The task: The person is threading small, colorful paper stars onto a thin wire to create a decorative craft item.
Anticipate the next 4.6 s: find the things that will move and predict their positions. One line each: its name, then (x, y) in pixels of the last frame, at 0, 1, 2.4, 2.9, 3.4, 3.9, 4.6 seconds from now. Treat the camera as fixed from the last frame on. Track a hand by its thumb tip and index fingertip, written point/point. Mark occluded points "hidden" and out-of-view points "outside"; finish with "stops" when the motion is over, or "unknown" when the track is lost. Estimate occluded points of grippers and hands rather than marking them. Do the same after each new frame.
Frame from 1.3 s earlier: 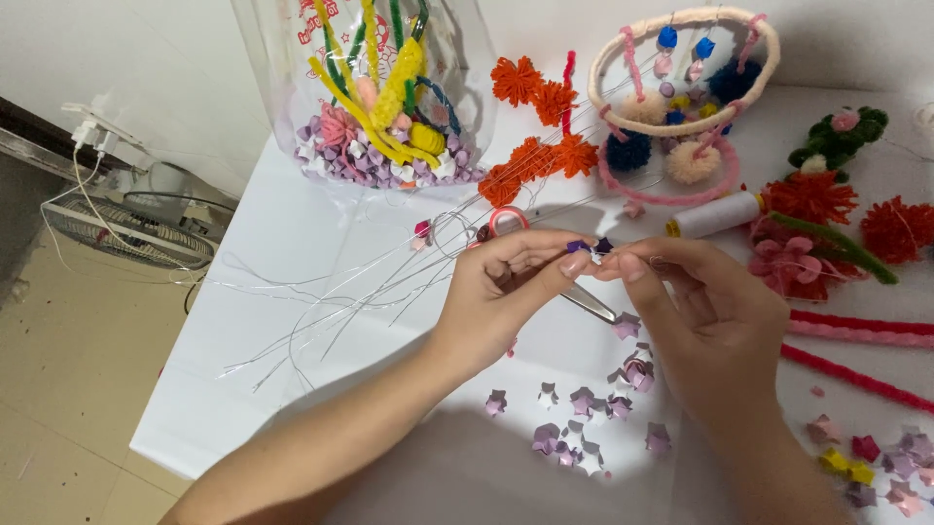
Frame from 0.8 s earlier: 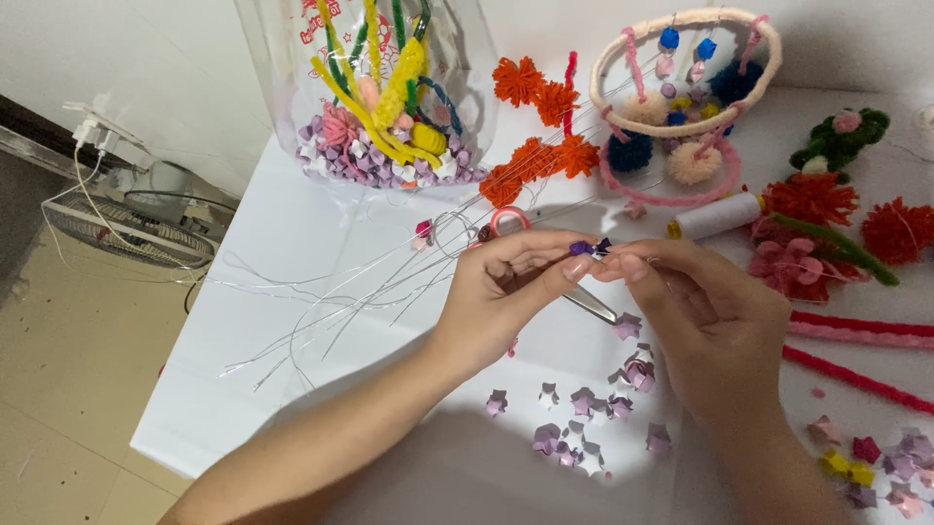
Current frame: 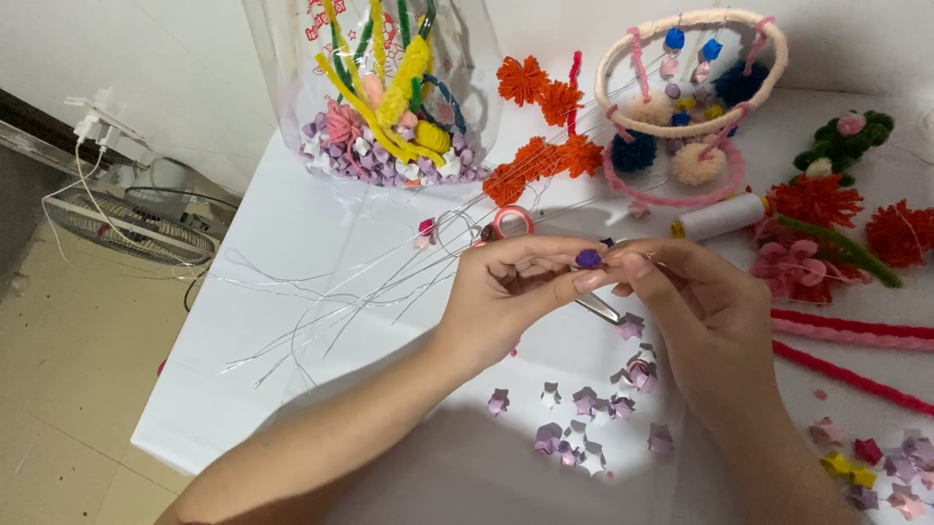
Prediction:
left hand: (591, 282)/(598, 253) (574, 260)/(592, 252) (568, 246)/(592, 258) stops
right hand: (630, 261)/(611, 253) (632, 262)/(615, 255) (642, 263)/(628, 248) (652, 256)/(638, 247) (642, 262)/(632, 255) stops

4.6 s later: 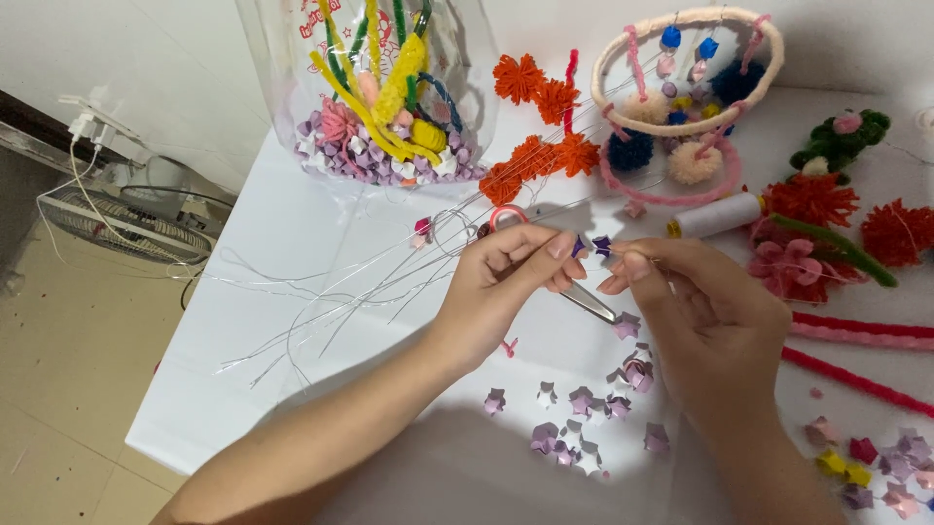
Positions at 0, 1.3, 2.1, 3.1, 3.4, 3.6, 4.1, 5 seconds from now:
dark purple paper star: (578, 246) (581, 246) (597, 268) (593, 265) (588, 260) (585, 255) (589, 263) (587, 264)
left hand: (564, 245)/(580, 257) (580, 264)/(582, 247) (592, 283)/(601, 264) (593, 283)/(600, 261) (589, 274)/(595, 254) (585, 268)/(592, 248) (589, 278)/(594, 259) (588, 277)/(592, 258)
right hand: (632, 261)/(622, 247) (656, 248)/(641, 240) (650, 249)/(632, 261) (666, 242)/(660, 242) (667, 237)/(660, 241) (663, 238)/(660, 243) (643, 252)/(638, 248) (635, 256)/(634, 252)

